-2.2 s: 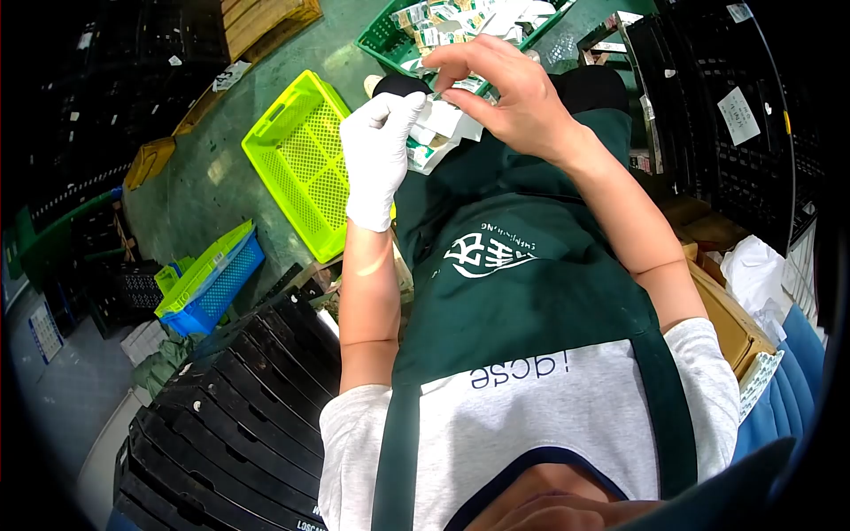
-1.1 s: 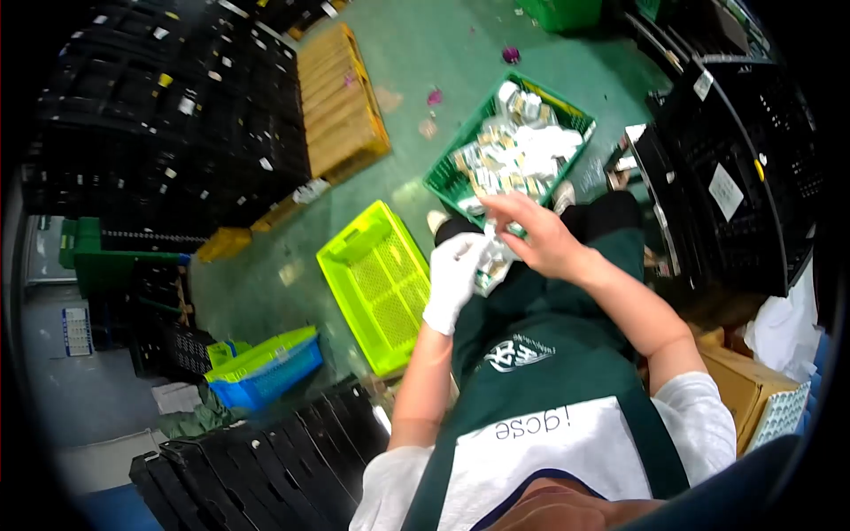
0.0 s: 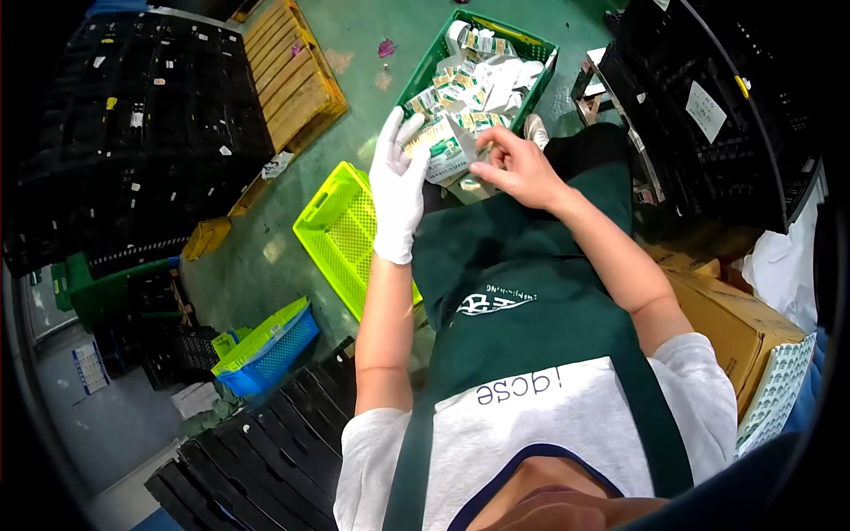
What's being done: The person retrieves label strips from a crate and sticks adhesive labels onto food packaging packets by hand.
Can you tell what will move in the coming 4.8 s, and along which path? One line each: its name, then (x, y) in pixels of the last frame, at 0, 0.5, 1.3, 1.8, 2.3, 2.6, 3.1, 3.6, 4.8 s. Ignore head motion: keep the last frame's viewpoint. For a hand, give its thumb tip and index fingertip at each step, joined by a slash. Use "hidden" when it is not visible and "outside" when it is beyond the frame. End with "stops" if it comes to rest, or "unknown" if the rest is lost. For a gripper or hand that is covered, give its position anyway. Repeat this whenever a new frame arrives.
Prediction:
long strip of green and white product labels: (441, 149) (420, 155) (425, 165) (432, 168) (438, 166) (425, 162) (416, 153) (413, 156) hidden
left hand: (430, 152)/(399, 111) (411, 179)/(398, 164) (419, 171)/(428, 160) (416, 171)/(428, 160) (416, 168)/(428, 154) (397, 163)/(409, 146) (409, 160)/(415, 147) (417, 164)/(421, 148) unknown
right hand: (478, 169)/(483, 150) (427, 150)/(439, 153) (451, 159)/(453, 154) (452, 146)/(454, 130) (462, 137)/(459, 123) (464, 153)/(460, 136) (449, 134)/(445, 117) (440, 138)/(437, 106) unknown

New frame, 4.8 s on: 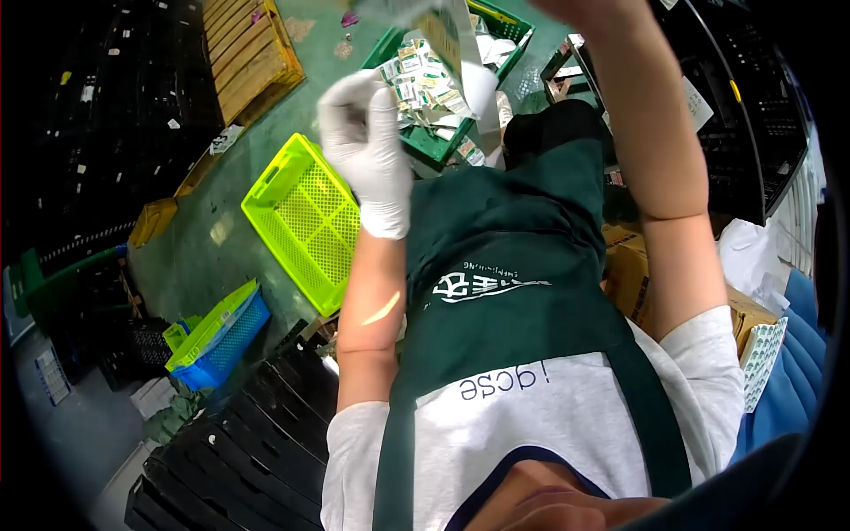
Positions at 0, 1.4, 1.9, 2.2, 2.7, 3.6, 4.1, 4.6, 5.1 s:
long strip of green and white product labels: hidden (230, 286) (253, 250) (298, 256) (343, 224) (352, 204) (360, 202) stops

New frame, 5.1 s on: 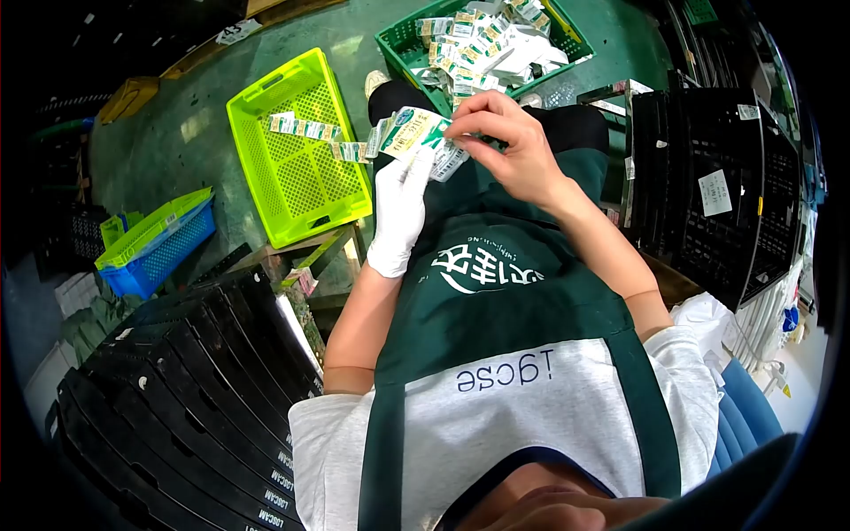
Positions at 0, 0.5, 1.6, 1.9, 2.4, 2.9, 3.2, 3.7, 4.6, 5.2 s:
long strip of green and white product labels: (422, 138) (425, 134) (407, 153) (398, 145) (393, 147) (399, 142) (398, 144) (388, 153) (302, 185) (447, 130)
left hand: (425, 151)/(438, 140) (424, 142)/(434, 135) (353, 118)/(385, 99) (374, 127)/(392, 107) (375, 128)/(399, 117) (385, 130)/(406, 122) (383, 132)/(405, 121) (331, 127)/(350, 109) (286, 162)/(239, 143) (497, 45)/(500, 36)
right hand: (465, 142)/(454, 132) (469, 133)/(471, 128) (468, 173)/(472, 165) (433, 145)/(430, 129) (431, 140)/(432, 133) (417, 136)/(428, 118) (424, 136)/(430, 138) (426, 153)/(428, 164) (395, 182)/(379, 164) (722, 425)/(731, 426)

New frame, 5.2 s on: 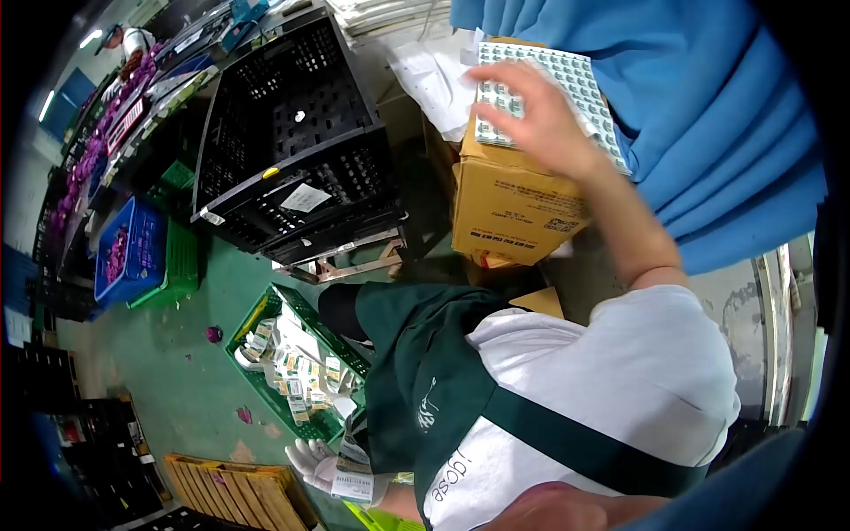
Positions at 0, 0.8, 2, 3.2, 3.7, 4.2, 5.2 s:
long strip of green and white product labels: (353, 471) (385, 501) (391, 504) (386, 508) (386, 508) (386, 500) (384, 494)
narrow strip of small round green stickers: (489, 93) (276, 429) (324, 444) (326, 458) (326, 454) (336, 472) (338, 478)
left hand: (292, 467)/(285, 447) (339, 458)/(302, 452) (345, 486)/(332, 481) (341, 503)/(351, 493) (342, 492)/(336, 488) (343, 477)/(340, 470) (354, 468)/(352, 467)
right hand: (478, 110)/(472, 80) (302, 406)/(282, 396) (310, 399)/(307, 404) (308, 410)/(306, 412) (314, 413)/(310, 413) (330, 468)/(320, 483) (349, 466)/(344, 477)

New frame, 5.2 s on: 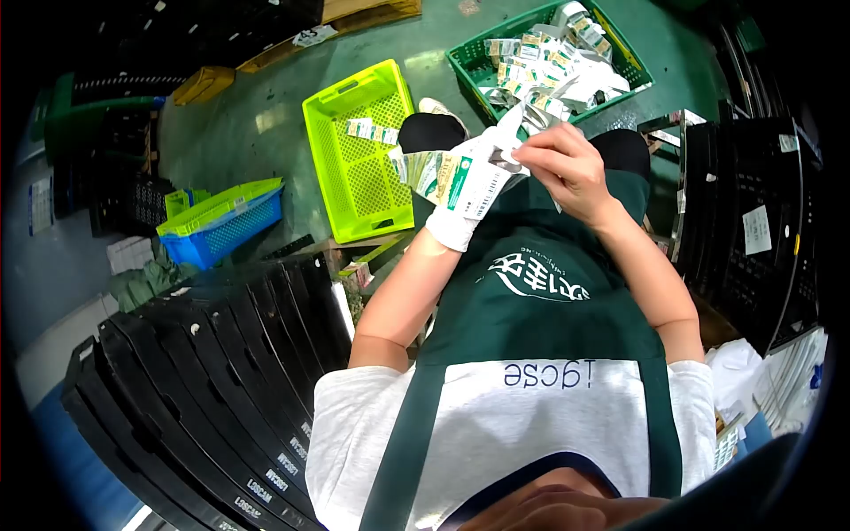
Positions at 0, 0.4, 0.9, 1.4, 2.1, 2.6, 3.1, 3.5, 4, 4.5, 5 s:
long strip of green and white product labels: (454, 181) (455, 193) (466, 193) (466, 194) (460, 187) (443, 154) (448, 144) (440, 163) (440, 156) (446, 160) (432, 151)
narrow strip of small round green stickers: (506, 133) (487, 132) (497, 132) (502, 132) (510, 128) (496, 127) (525, 108) (519, 196) (508, 115) (497, 102) (504, 196)
left hand: (510, 154)/(511, 152) (530, 170)/(529, 162) (530, 173)/(526, 165) (531, 179)/(529, 166) (512, 163)/(511, 157) (471, 134)/(475, 121) (418, 105)/(439, 92) (421, 88)/(452, 82) (422, 85)/(439, 97) (426, 82)/(421, 100) (435, 66)/(457, 82)
right hand: (531, 164)/(522, 156) (564, 158)/(562, 159) (527, 187)/(532, 183) (513, 188)/(517, 180) (529, 173)/(533, 168) (501, 189)/(502, 165) (494, 160)/(494, 165) (494, 164)/(490, 163) (494, 156)/(490, 126) (494, 154)/(502, 139) (503, 143)/(499, 151)

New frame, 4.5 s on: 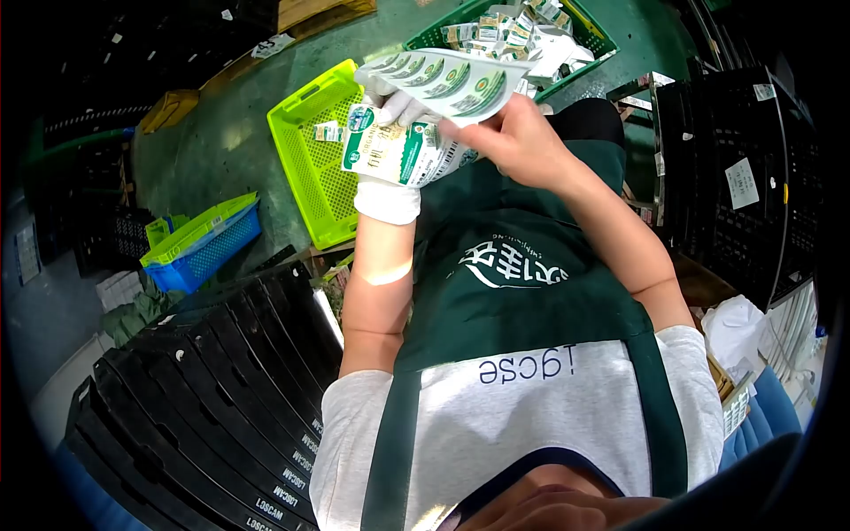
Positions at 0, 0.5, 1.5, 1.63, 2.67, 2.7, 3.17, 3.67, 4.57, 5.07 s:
long strip of green and white product labels: (398, 149) (381, 142) (378, 110) (372, 109) (322, 179) (315, 181) (266, 187) (359, 61) outside outside
narrow strip of small round green stickers: (445, 82) (462, 177) (221, 75) (226, 54) (65, 308) (61, 323) (76, 323) (194, 70) hidden hidden
left hand: (369, 73)/(365, 92) (373, 54)/(397, 67) (303, 49)/(306, 57) (297, 59)/(301, 63) (127, 171)/(126, 199) (116, 181)/(117, 208) (110, 200)/(112, 212) (256, 80)/(246, 86) (145, 74)/(140, 86) (66, 137)/(70, 139)
right hand: (447, 136)/(454, 119) (455, 122)/(453, 132) (466, 95)/(450, 60) (459, 101)/(438, 66) (444, 192)/(431, 155) (444, 188)/(432, 154) (468, 133)/(464, 121) (538, 14)/(542, 5) outside outside

